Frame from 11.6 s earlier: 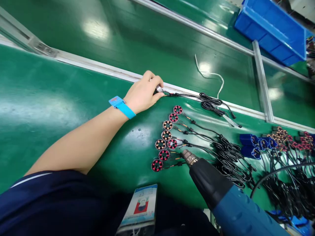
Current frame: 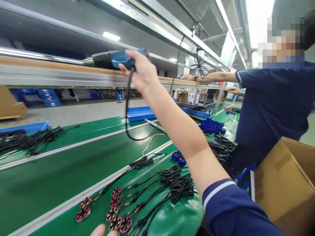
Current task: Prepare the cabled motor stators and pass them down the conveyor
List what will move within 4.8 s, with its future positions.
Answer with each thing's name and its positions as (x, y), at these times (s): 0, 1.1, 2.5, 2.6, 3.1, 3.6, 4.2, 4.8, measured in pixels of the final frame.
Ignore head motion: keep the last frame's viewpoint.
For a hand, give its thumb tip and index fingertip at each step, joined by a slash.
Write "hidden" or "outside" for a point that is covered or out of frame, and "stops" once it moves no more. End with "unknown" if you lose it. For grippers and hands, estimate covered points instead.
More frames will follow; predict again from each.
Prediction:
copper cabled stator: (116, 224) (116, 224) (116, 224) (116, 224) (116, 224) (116, 224) (116, 224) outside

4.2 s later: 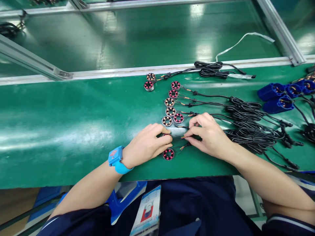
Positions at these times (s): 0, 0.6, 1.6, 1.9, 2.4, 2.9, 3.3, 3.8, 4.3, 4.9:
red cabled stator: (166, 139) (169, 147) stops
copper cabled stator: (167, 121) (165, 125) (163, 139) stops
red cabled stator: (179, 118) (179, 118) (179, 118) (171, 128) (169, 130) stops
copper cabled stator: (170, 111) (170, 111) (170, 111) (170, 111) (170, 111) (171, 112) (168, 117) (167, 123) stops
copper cabled stator: (169, 102) (169, 102) (169, 102) (169, 102) (169, 102) (169, 102) (169, 102) (169, 102) (167, 106) (166, 110)
left hand: (170, 145)/(169, 143) (167, 130)/(165, 127) (176, 127)/(176, 121) (174, 132)/(169, 129) (171, 134)/(168, 133) (170, 119)/(169, 114) (169, 122)/(168, 120) (172, 115)/(168, 114) (171, 111)/(167, 110) (169, 115)/(165, 114)
right hand: (186, 136)/(185, 137) (187, 131)/(186, 128) (189, 128)/(187, 119) (191, 125)/(190, 124) (189, 129)/(189, 127) (192, 118)/(190, 112) (193, 116)/(191, 122) (191, 121)/(190, 122) (193, 113)/(190, 105) (195, 112)/(195, 114)

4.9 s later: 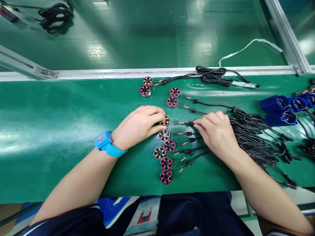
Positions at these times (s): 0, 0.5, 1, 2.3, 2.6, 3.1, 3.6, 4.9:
pair of stators with bundled black cable: (179, 77) (179, 77) (179, 77) (179, 77) (179, 77) (175, 81) (176, 87) (178, 90)
red cabled stator: (172, 102) (173, 102) (169, 106) (168, 117) stops
red cabled stator: (175, 92) (175, 92) (175, 92) (169, 104) (167, 107) stops
left hand: (167, 127)/(163, 125) (171, 107)/(172, 102) (170, 111)/(166, 108) (170, 106)/(165, 106) (159, 101)/(158, 97) (148, 98)/(144, 97) (147, 102)/(144, 101) (149, 93)/(147, 89)
right hand: (196, 124)/(195, 125) (202, 119)/(200, 114) (206, 113)/(207, 118) (210, 109)/(209, 112) (211, 111)/(208, 110) (181, 87)/(177, 83) (175, 90)/(176, 93) (180, 83)/(182, 85)

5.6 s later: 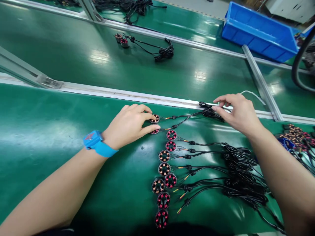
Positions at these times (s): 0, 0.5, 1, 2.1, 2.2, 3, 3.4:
pair of stators with bundled black cable: (185, 118) (185, 117) (188, 116) (186, 118) (186, 117) (199, 123) (211, 137)
left hand: (160, 126)/(155, 121) (157, 125)/(156, 120) (156, 125)/(154, 119) (155, 124)/(153, 118) (155, 124)/(154, 118) (166, 121)/(163, 116) (182, 125)/(180, 118)
right hand: (211, 110)/(212, 104) (222, 113)/(217, 105) (230, 111)/(223, 111) (217, 117)/(213, 104) (218, 116)/(213, 108) (245, 132)/(235, 122) (243, 162)/(243, 139)

